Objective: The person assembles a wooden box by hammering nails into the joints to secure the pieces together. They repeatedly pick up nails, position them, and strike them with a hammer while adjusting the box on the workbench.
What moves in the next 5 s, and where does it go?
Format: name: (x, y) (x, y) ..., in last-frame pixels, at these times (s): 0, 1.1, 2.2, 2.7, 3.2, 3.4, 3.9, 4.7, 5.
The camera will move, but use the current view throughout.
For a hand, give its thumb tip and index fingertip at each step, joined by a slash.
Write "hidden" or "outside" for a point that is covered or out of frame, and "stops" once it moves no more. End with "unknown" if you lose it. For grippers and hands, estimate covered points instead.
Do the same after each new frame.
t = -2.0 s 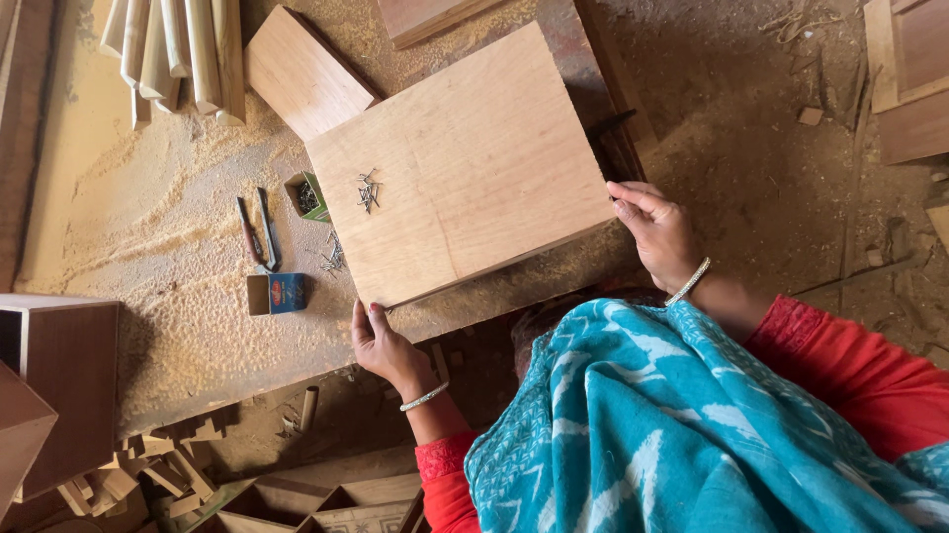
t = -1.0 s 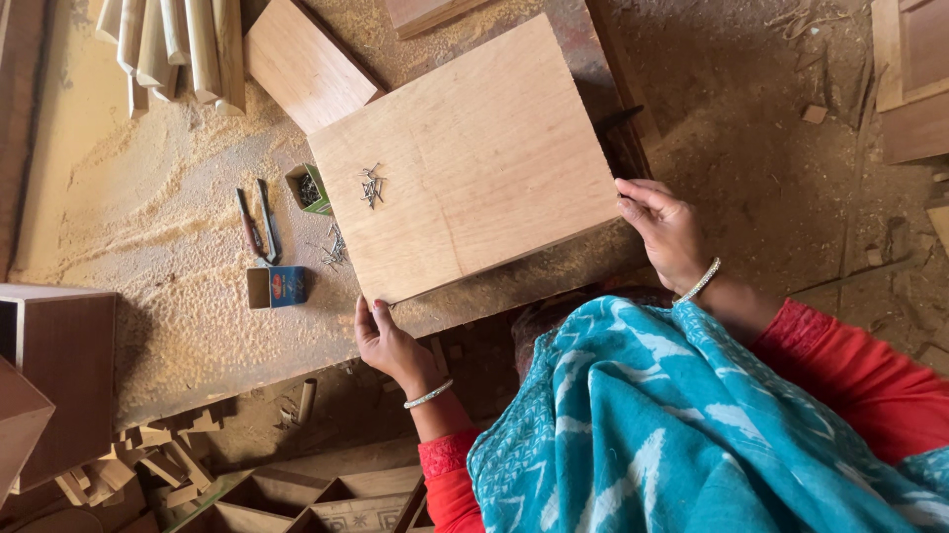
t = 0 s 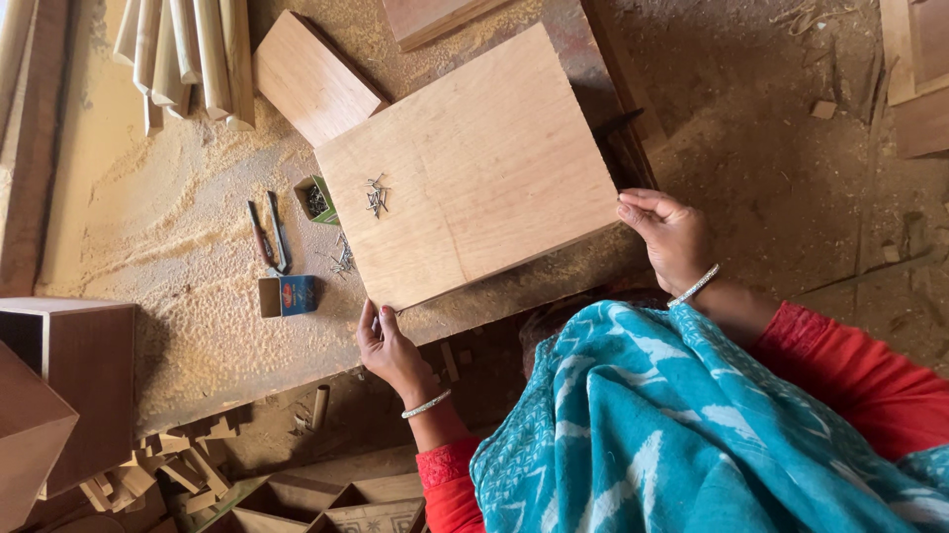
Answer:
hammer with wooden handle: (623, 142) (623, 142) (623, 142) (623, 142) (632, 163) (682, 202) (653, 246) (612, 174) (621, 177)
left hand: (383, 309)/(367, 300) (381, 310)/(367, 302) (597, 223)/(590, 189) (598, 221)/(591, 188) (595, 223)/(590, 189) stops
right hand: (622, 212)/(622, 199) (618, 216)/(619, 203) (619, 217)/(612, 204) (624, 217)/(612, 205) (644, 212)/(649, 189) (689, 226)/(694, 208) (688, 247)/(678, 221) (628, 226)/(624, 220) (629, 229)/(619, 214)

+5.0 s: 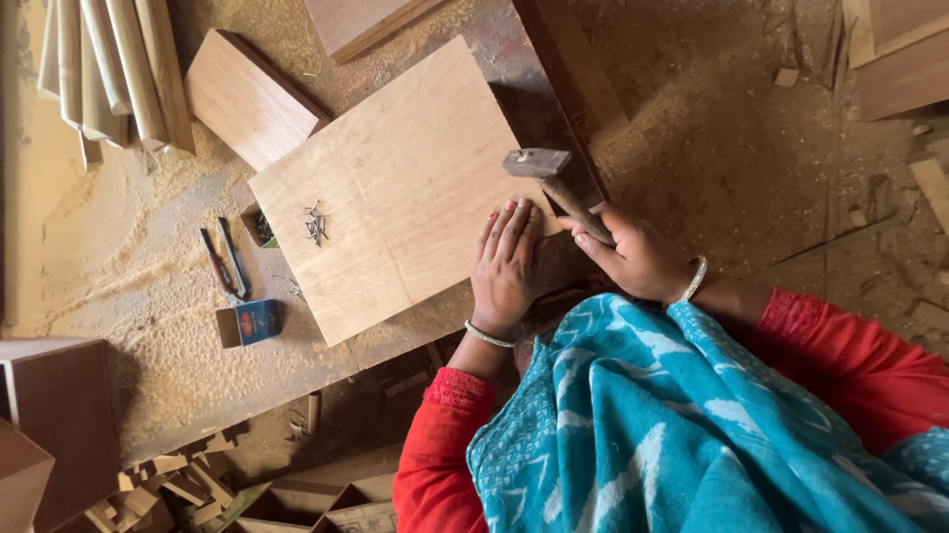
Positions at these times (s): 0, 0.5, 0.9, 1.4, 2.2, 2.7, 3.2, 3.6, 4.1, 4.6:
hammer with wooden handle: (560, 190) (614, 200) (604, 211) (596, 232) (602, 221) (645, 243) (612, 204) (628, 208) (635, 214) (628, 221)
small steel nail: hidden hidden hidden hidden hidden hidden hidden (332, 235) (303, 226) (459, 263)
left hand: (542, 238)/(532, 205) (542, 237)/(535, 206) (540, 237)/(538, 215) (542, 239)/(538, 222) (543, 238)/(541, 220) (544, 239)/(541, 220) (545, 241)/(537, 224) (353, 230)/(333, 237) (326, 223)/(317, 228) (456, 260)/(457, 257)
right hand: (578, 238)/(567, 222) (636, 239)/(632, 250) (641, 247)/(639, 227) (651, 257)/(662, 232) (660, 243)/(682, 227) (666, 259)/(687, 224) (651, 233)/(674, 227) (653, 244)/(669, 256) (658, 250)/(666, 264) (643, 258)/(649, 276)

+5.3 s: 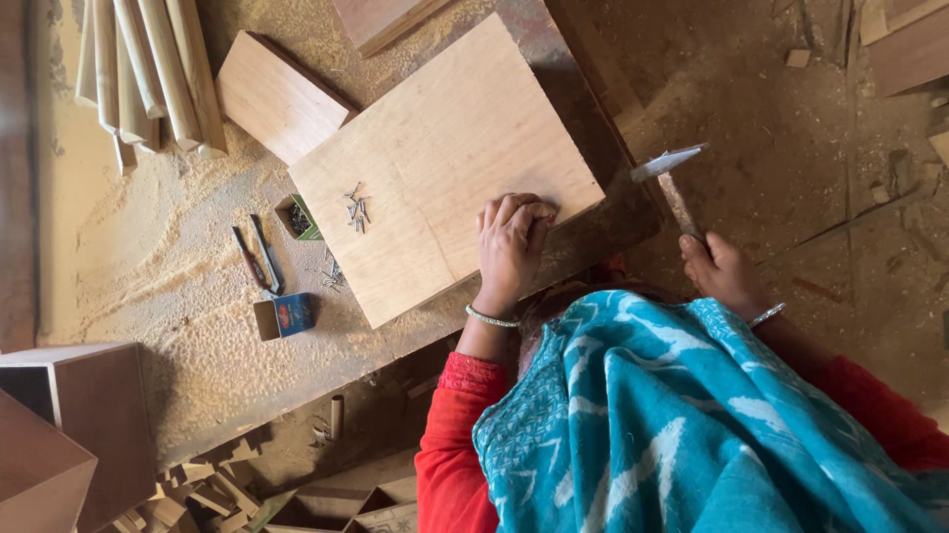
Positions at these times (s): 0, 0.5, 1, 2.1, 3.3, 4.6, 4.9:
hammer with wooden handle: (673, 194) (612, 219) (593, 224) (623, 227) (602, 224) (614, 203) (612, 202)
left hand: (549, 218)/(550, 211) (550, 218)/(550, 211) (549, 222)/(547, 209) (544, 226)/(533, 184) (547, 227)/(539, 189) (391, 196)/(385, 196) (364, 190)/(354, 195)
right hand: (683, 241)/(689, 260) (652, 258)/(671, 258) (645, 254)/(670, 249) (652, 255)/(670, 242) (649, 249)/(674, 243) (636, 243)/(662, 242) (632, 239)/(660, 244)

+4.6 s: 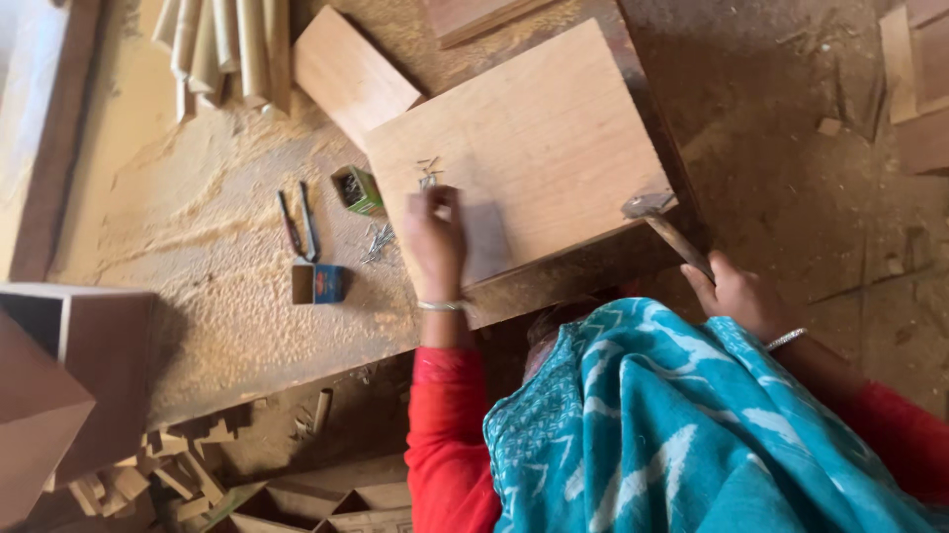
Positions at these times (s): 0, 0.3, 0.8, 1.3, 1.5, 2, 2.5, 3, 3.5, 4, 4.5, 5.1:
wooden box with plywood top panel: (519, 157) (519, 157) (519, 157) (519, 157) (519, 157) (519, 157) (519, 157) (508, 155) (508, 153) (498, 160) (483, 163) (483, 160)
hammer with wooden handle: (667, 231) (665, 230) (674, 227) (682, 226) (681, 225) (603, 256) (598, 243) (705, 97) (701, 85) (686, 105) (614, 214) (776, 223)
small steel nail: hidden (427, 185) (434, 192) (535, 249) (533, 249) (536, 246) (531, 247) (535, 234) stops
left hand: (457, 193)/(451, 192) (425, 186)/(414, 190) (445, 192)/(437, 187) (532, 254)/(529, 243) (532, 254)/(530, 243) (536, 254)/(532, 242) (536, 253)/(532, 244) (432, 286)/(415, 259) (437, 281)/(417, 256) stops
right hand: (686, 271)/(709, 275) (682, 267)/(706, 277) (689, 269)/(710, 263) (694, 269)/(710, 276) (692, 269)/(713, 278) (640, 293)/(664, 291) (638, 275)/(666, 273) (702, 161)/(708, 157) (697, 155)/(709, 169) (685, 174)/(696, 175) (635, 252)/(654, 240) (664, 251)/(685, 259)

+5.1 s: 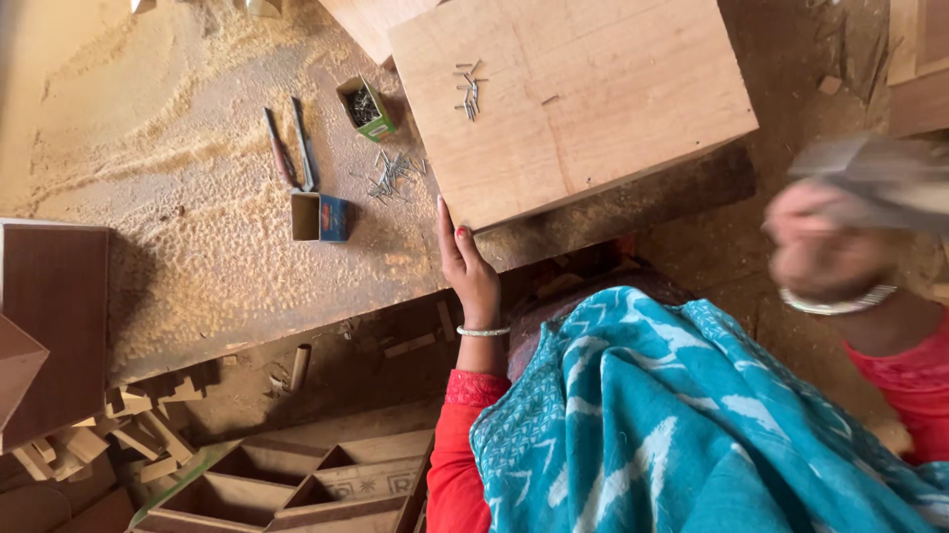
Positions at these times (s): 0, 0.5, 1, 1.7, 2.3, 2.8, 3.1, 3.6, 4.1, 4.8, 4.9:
hammer with wooden handle: (875, 185) (850, 225) (674, 191) (634, 187) (741, 200) (629, 195) (644, 190) (630, 181) (542, 221) (653, 115) (627, 139)
small steel nail: (549, 99) (549, 99) (549, 99) (549, 99) (532, 88) (478, 225) (499, 220) stops
left hand: (459, 228)/(439, 200) (461, 229)/(439, 200) (463, 231)/(442, 203) (473, 218)/(447, 194) (535, 109)/(539, 98) (475, 220)/(472, 215) (498, 221)/(494, 215) (502, 220)/(497, 214) (506, 220)/(498, 212) (484, 237)/(459, 195) (485, 238)/(459, 195)
right hand: (741, 210)/(755, 221) (702, 220)/(728, 222) (689, 221)/(710, 213) (663, 229)/(689, 223) (717, 232)/(722, 218) (663, 231)/(690, 230) (665, 228)/(692, 233) (655, 224)/(681, 226) (595, 242)/(624, 228) (668, 169)/(702, 173) (653, 190)/(680, 184)

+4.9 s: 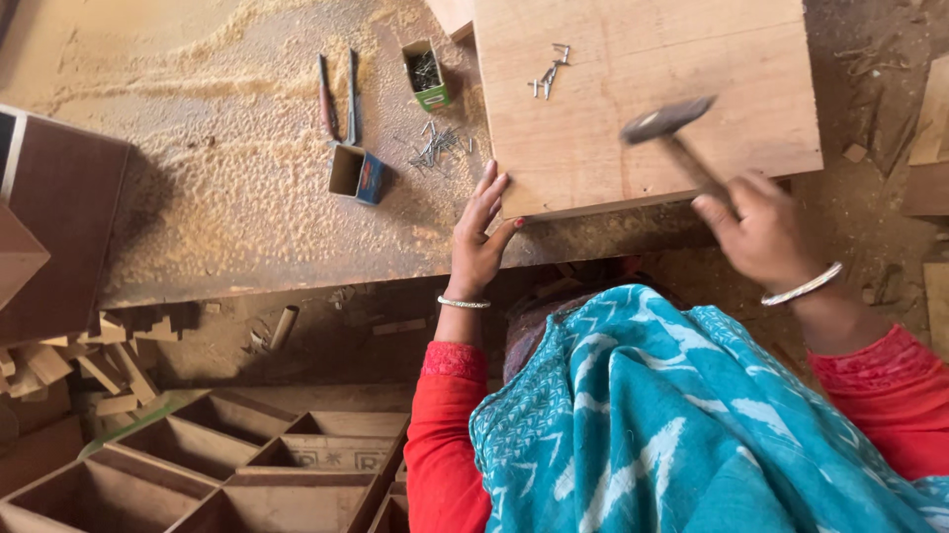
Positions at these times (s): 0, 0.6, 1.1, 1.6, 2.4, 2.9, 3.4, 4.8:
hammer with wooden handle: (682, 151) (601, 212) (594, 202) (601, 229) (601, 208) (631, 195) (631, 194) (652, 170)
small steel nail: hidden hidden hidden hidden hidden (504, 103) (419, 99) (484, 185)
left hand: (518, 223)/(503, 175) (526, 225)/(507, 177) (527, 227)/(510, 179) (525, 226)/(509, 179) (524, 221)/(508, 174) (511, 107)/(499, 106) (440, 109)/(432, 101) (481, 189)/(482, 184)
right hand: (698, 204)/(723, 204) (643, 240)/(667, 226) (644, 236)/(663, 218) (642, 249)/(670, 237) (636, 236)/(666, 231) (658, 235)/(682, 237) (658, 233)/(683, 235) (651, 219)/(663, 240)

